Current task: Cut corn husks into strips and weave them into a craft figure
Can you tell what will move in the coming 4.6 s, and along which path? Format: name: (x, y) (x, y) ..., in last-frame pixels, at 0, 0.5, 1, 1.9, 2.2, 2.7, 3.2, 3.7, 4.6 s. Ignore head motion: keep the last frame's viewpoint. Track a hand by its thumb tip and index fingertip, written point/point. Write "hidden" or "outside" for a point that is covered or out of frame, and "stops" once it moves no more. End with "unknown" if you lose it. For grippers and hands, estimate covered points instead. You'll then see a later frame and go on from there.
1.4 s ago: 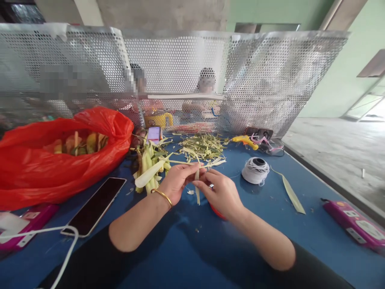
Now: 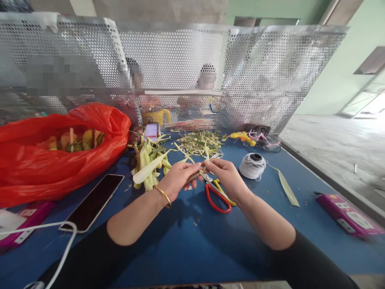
woven corn husk strips: (203, 166) (204, 178) (204, 177) (201, 170) (204, 172) (195, 167) (198, 159) (204, 159) (193, 161)
left hand: (206, 164)/(204, 175) (213, 181)/(204, 188) (213, 181)/(205, 188) (203, 169)/(202, 175) (207, 178)/(203, 184) (201, 165)/(199, 161) (201, 164)/(202, 157) (192, 166)/(205, 159) (198, 159)/(199, 160)
right hand: (205, 161)/(205, 172) (206, 161)/(209, 168) (205, 163)/(203, 166) (203, 163)/(204, 173) (204, 165)/(209, 172) (194, 174)/(197, 182) (198, 165)/(203, 176) (203, 168)/(210, 177) (204, 166)/(211, 178)

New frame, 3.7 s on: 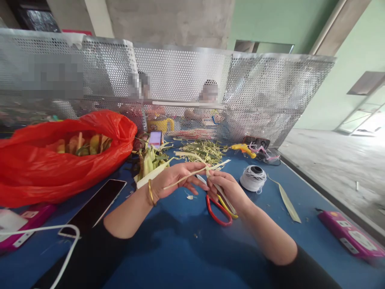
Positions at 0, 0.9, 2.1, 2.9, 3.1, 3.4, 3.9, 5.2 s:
woven corn husk strips: (207, 169) (196, 170) (192, 172) (199, 177) (202, 178) (204, 177) (196, 176) (205, 180)
left hand: (196, 175)/(209, 169) (201, 168)/(202, 170) (190, 167)/(197, 166) (200, 172)/(206, 175) (202, 178)/(208, 175) (205, 179)/(205, 174) (196, 174)/(198, 169) (213, 188)/(208, 191)
right hand: (206, 178)/(213, 187) (206, 175)/(213, 188) (198, 187)/(199, 194) (207, 175)/(209, 179) (208, 176)/(210, 179) (206, 173)/(206, 180) (199, 188)/(191, 184) (210, 178)/(211, 183)

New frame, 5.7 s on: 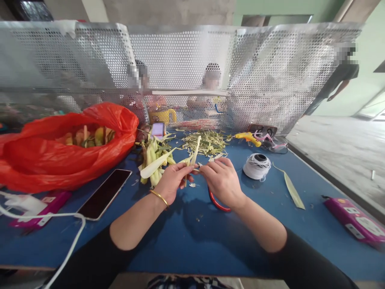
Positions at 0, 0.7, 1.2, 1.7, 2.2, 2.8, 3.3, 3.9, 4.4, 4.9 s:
woven corn husk strips: (193, 165) (187, 164) (194, 168) (197, 169) (199, 176) (203, 183) (204, 187) (197, 177) (193, 170) (190, 169)
left hand: (199, 167)/(198, 168) (195, 164)/(192, 168) (198, 170)/(197, 170) (201, 170)/(199, 176) (201, 179)/(201, 186) (205, 189)/(201, 199) (212, 192)/(199, 205) (201, 176)/(200, 184) (201, 172)/(195, 179) (200, 167)/(195, 174)
right hand: (202, 170)/(201, 175) (196, 177)/(195, 183) (206, 162)/(205, 168) (202, 168)/(205, 173) (202, 170)/(199, 168) (206, 161)/(209, 169) (201, 167)/(204, 173) (203, 171)/(205, 179) (188, 190)/(188, 190) (186, 199)/(190, 203)

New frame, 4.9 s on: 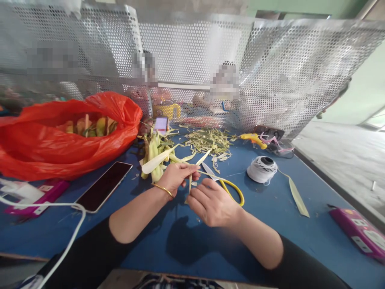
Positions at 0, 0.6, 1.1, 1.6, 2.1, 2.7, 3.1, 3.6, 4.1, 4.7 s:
woven corn husk strips: (195, 167) (192, 165) (196, 165) (202, 174) (206, 196) (201, 179) (201, 168) (197, 165) (196, 164) (197, 167)
left hand: (206, 167)/(199, 172) (198, 161)/(197, 166) (205, 169)/(200, 167) (208, 172)/(208, 179) (219, 195)/(204, 207) (210, 174)/(209, 184) (207, 169)/(206, 174) (205, 170)/(205, 165) (202, 168)/(203, 164) (204, 171)/(200, 176)
right hand: (189, 199)/(192, 203) (189, 202)/(186, 199) (205, 172)/(207, 182) (210, 162)/(215, 173) (198, 180)/(200, 186) (208, 169)/(207, 174) (219, 161)/(215, 160) (199, 176)/(198, 185) (206, 168)/(204, 167) (208, 170)/(210, 180)

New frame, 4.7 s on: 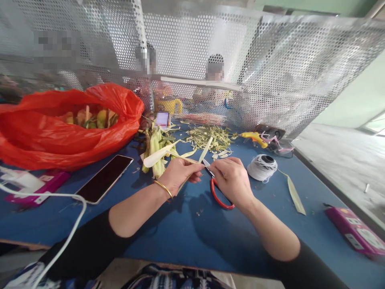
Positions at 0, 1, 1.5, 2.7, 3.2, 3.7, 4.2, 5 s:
woven corn husk strips: (199, 163) (208, 174) (209, 181) (198, 160) (199, 161) (205, 168) (203, 164) (208, 159)
left hand: (206, 167)/(202, 171) (215, 176)/(211, 184) (222, 190)/(209, 199) (207, 163)/(206, 158) (205, 163)/(201, 165) (209, 164)/(206, 174) (206, 167)/(205, 165) (203, 165)/(210, 160)
right hand: (209, 166)/(212, 176) (215, 159)/(214, 163) (204, 169)/(205, 177) (199, 174)/(205, 186) (204, 170)/(205, 179) (213, 157)/(210, 166) (209, 159)/(207, 164) (215, 165)/(217, 176)

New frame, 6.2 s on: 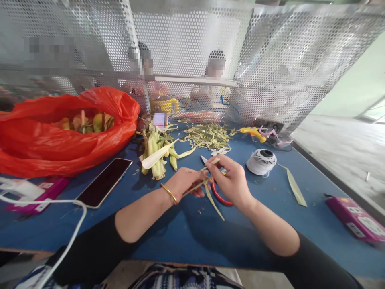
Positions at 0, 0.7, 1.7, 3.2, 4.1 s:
woven corn husk strips: (204, 177) (198, 163) (202, 165) (197, 165) (195, 163)
left hand: (212, 171)/(211, 183) (202, 163)/(202, 160) (206, 167)/(205, 164) (204, 163)/(200, 164) (200, 160)/(195, 162)
right hand: (209, 164)/(208, 171) (201, 169)/(201, 172) (204, 166)/(204, 171) (202, 168)/(200, 173) (203, 172)/(193, 172)

